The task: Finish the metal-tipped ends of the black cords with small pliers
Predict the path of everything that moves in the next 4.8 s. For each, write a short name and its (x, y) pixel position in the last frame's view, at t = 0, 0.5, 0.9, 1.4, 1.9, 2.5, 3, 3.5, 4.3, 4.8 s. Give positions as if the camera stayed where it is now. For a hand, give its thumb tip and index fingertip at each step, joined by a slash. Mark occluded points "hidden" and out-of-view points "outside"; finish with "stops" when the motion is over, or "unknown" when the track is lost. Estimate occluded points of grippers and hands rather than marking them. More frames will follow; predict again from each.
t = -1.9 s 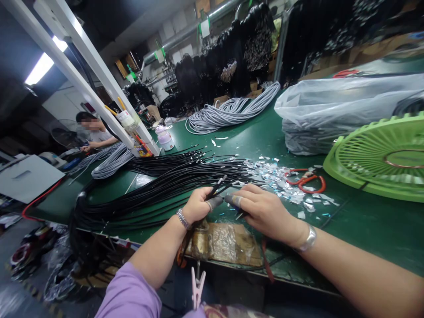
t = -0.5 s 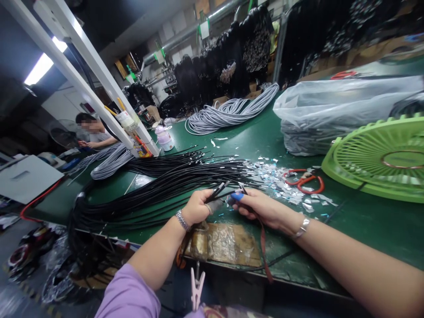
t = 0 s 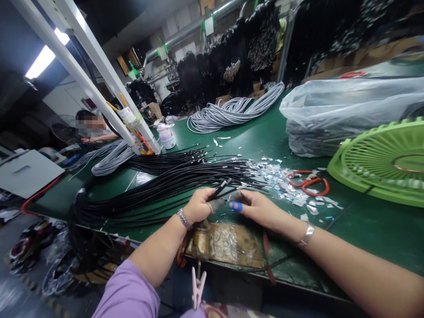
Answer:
small bunch of black metal-tipped cords: (217, 193) (215, 192) (216, 191) (215, 192) (216, 192) (220, 198) (225, 200) (216, 191) stops
small pliers with red strap: (241, 201) (247, 201) (246, 197) (248, 199) (246, 204) (238, 208) (246, 208) (252, 195) (244, 201) (251, 198)
left hand: (231, 204)/(224, 204) (231, 202)/(220, 203) (232, 202)/(221, 204) (231, 201)/(220, 203) (231, 200)/(224, 203) (230, 204)/(226, 205) (238, 214)/(228, 212) (229, 201)/(220, 203) (230, 202)/(226, 201) (229, 201)/(224, 203)
right hand: (226, 204)/(234, 206) (232, 201)/(236, 201) (228, 196)/(231, 199) (231, 198)/(230, 198) (239, 203)/(230, 200) (242, 207)/(237, 211) (244, 207)/(252, 213) (240, 194)/(237, 199) (228, 203)/(229, 203) (230, 198)/(231, 198)

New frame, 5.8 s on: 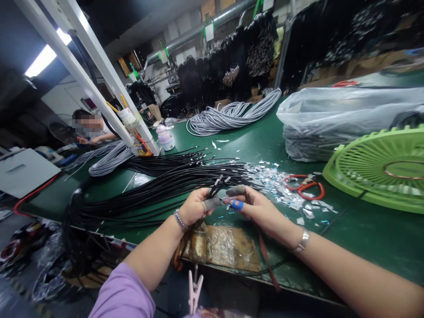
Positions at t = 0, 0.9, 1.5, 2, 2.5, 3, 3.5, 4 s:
small pliers with red strap: (248, 199) (249, 196) (247, 199) (244, 201) (246, 199) (244, 199) (246, 199) (238, 205)
right hand: (227, 199)/(227, 194) (228, 200)/(231, 192) (227, 206)/(226, 189) (227, 206)/(226, 192) (225, 202)/(229, 189) (225, 210)/(226, 196) (226, 203)/(226, 189) (224, 212)/(222, 197)

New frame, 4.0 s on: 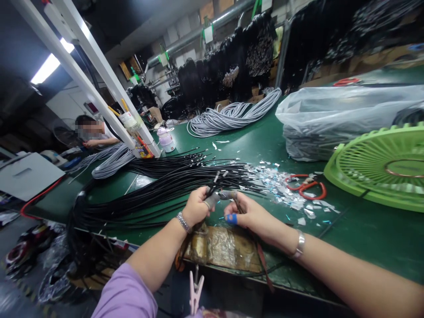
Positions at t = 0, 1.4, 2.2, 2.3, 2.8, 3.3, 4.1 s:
small pliers with red strap: (238, 206) (247, 196) (249, 196) (249, 196) (241, 202) (246, 196) (241, 202)
left hand: (226, 196)/(215, 201) (230, 203)/(221, 206) (232, 205)/(224, 207) (232, 205)/(225, 207) (230, 202)/(222, 204) (229, 201)/(221, 203) (228, 204)/(219, 206)
right hand: (224, 213)/(223, 197) (226, 198)/(232, 201) (226, 202)/(230, 196) (226, 202)/(229, 194) (229, 213)/(229, 205) (224, 198)/(227, 195) (222, 204)/(228, 205)

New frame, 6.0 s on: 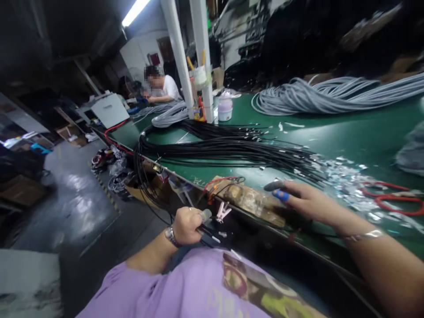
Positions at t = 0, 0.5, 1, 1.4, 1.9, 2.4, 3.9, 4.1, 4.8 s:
small bunch of black metal-tipped cords: (204, 231) (204, 240) (209, 238) (211, 240) (213, 239) (206, 240) (176, 206) (175, 206) (174, 187)
small pliers with red strap: hidden hidden hidden hidden hidden hidden (221, 234) (221, 235) (259, 235)
left hand: (204, 222)/(209, 221) (204, 228)/(207, 223) (206, 227)/(207, 227) (209, 229)/(211, 226) (212, 232)/(212, 230) (208, 232)/(211, 230) (180, 215)/(183, 222) (180, 213)/(181, 222) (182, 188)/(187, 193)
right hand: (270, 194)/(267, 195) (226, 211)/(222, 229) (227, 204)/(219, 219) (226, 204)/(221, 214) (225, 203)/(222, 212) (234, 204)/(225, 218) (205, 234)/(216, 242) (204, 234)/(215, 242) (243, 235)/(242, 239)

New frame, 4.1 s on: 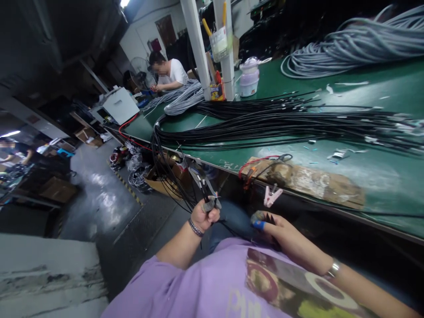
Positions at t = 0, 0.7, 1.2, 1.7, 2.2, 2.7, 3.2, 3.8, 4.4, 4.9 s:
small bunch of black metal-tipped cords: (206, 192) (203, 172) (301, 138) (342, 123) (323, 124) (333, 128) (336, 129) (333, 125) (329, 115) (332, 125)
small pliers with red strap: (270, 220) (335, 218) (414, 126) (393, 135) (370, 140) (372, 143) (373, 144) (375, 137) (377, 140) (391, 137)
left hand: (213, 199)/(215, 208) (213, 172)/(217, 178) (307, 140)/(301, 142) (370, 125)/(326, 146) (341, 129)/(325, 136) (321, 135)/(328, 134) (316, 137)/(327, 133) (335, 131)/(326, 136) (361, 119)/(326, 133) (362, 131)/(332, 144)
right hand: (248, 220)/(261, 229) (313, 219)/(304, 224) (366, 125)/(347, 126) (355, 131)/(348, 137) (356, 130)/(338, 141) (358, 124)/(342, 141) (360, 123)/(343, 142) (355, 129)/(350, 147) (354, 135)/(334, 138) (360, 132)/(365, 142)

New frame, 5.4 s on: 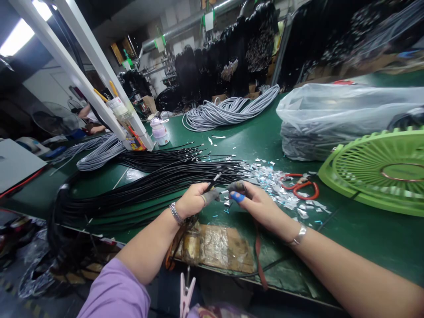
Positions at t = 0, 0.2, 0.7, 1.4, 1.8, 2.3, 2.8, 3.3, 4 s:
small bunch of black metal-tipped cords: (210, 186) (213, 190) (212, 189) (213, 190) (217, 195) (219, 195) (207, 185) (217, 192) (215, 191)
small pliers with red strap: (246, 194) (245, 197) (240, 192) (238, 199) (242, 202) (240, 202) (238, 205) (243, 195) (243, 196)
left hand: (224, 193)/(218, 201) (227, 197)/(220, 199) (224, 197)/(217, 203) (214, 196)/(212, 197) (213, 199)/(213, 199) (214, 200)/(213, 202) (222, 191)/(213, 195) (219, 199)/(216, 200) (226, 203)/(219, 204)
right hand: (228, 190)/(229, 195) (227, 194)/(227, 198) (225, 192)/(232, 203) (229, 196)/(224, 188) (235, 197)/(232, 196) (234, 197)/(234, 200) (229, 200)/(232, 202) (223, 196)/(226, 189) (227, 197)/(226, 190)

